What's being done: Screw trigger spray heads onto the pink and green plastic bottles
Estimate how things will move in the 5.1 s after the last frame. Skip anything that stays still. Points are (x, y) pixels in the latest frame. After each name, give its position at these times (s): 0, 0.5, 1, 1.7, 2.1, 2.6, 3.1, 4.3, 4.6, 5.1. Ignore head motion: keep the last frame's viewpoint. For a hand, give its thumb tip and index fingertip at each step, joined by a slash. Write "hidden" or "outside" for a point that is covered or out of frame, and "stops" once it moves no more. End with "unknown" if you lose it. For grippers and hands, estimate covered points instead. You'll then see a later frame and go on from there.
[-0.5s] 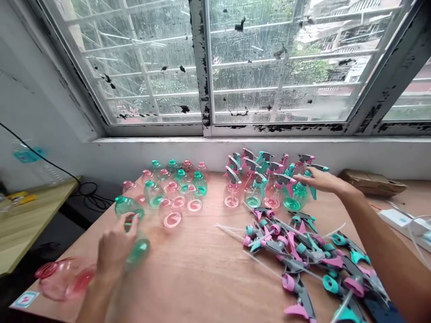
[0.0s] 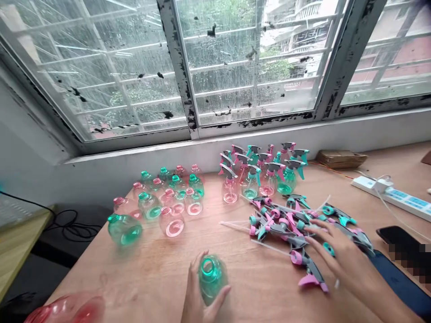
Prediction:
green plastic bottle: (211, 278) (239, 277) (241, 275) (239, 275) (240, 273) (248, 273) (256, 278) stops
teal and grey trigger spray head: (336, 255) (336, 255) (336, 255) (352, 275) (346, 279) (335, 285) (300, 286) (299, 285) (300, 285) (305, 292)
left hand: (222, 281)/(204, 254) (251, 285)/(227, 255) (253, 294)/(227, 261) (250, 285)/(227, 252) (246, 283)/(224, 254) (251, 287)/(230, 257) (257, 296)/(250, 264) (260, 297)/(252, 265) (260, 297)/(252, 265) (258, 294)/(231, 254)
right hand: (314, 237)/(305, 231) (349, 300)/(340, 268) (345, 298)/(324, 282) (341, 287)/(349, 259) unknown

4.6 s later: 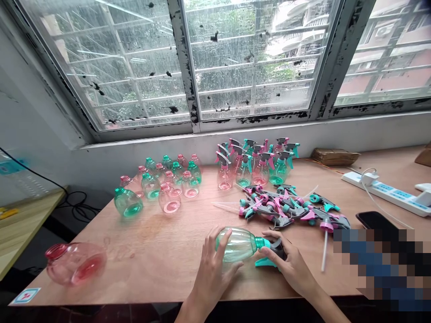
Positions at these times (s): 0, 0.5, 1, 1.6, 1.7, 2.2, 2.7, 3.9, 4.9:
teal and grey trigger spray head: (273, 250) (275, 254) (276, 254) (276, 256) (276, 257) (277, 258) (278, 258) (278, 259) (278, 269)
left hand: (238, 261)/(232, 231) (236, 256)/(217, 225) (237, 257)/(223, 227) (239, 259)/(218, 222) (239, 259)/(215, 221) (238, 261)/(220, 224) (241, 263)/(222, 224) (239, 259)/(222, 223) (236, 265)/(217, 226)
right hand: (264, 247)/(263, 235) (265, 248)/(263, 240) (263, 252)/(262, 239) (262, 253)/(263, 247) (262, 255)/(262, 248) (264, 257)/(264, 249) (264, 256)/(264, 248) (263, 256)/(262, 249) (263, 265)/(262, 258)

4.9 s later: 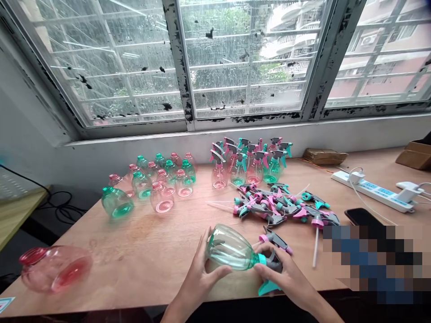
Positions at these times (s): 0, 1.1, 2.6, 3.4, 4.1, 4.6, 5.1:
green plastic bottle: (231, 249) (234, 251) (232, 256) stops
left hand: (229, 266)/(210, 226) (231, 274)/(213, 228) (234, 282)/(214, 229) stops

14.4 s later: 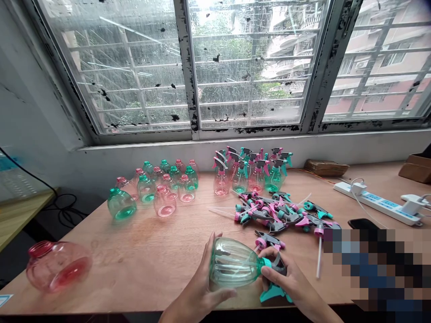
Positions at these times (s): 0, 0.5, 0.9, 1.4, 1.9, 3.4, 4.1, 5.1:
left hand: (234, 294)/(213, 234) (231, 287)/(215, 235) (233, 291)/(214, 234) (233, 287)/(214, 233) (229, 281)/(215, 235) (233, 290)/(217, 235) (232, 289)/(216, 236) (233, 296)/(212, 234)

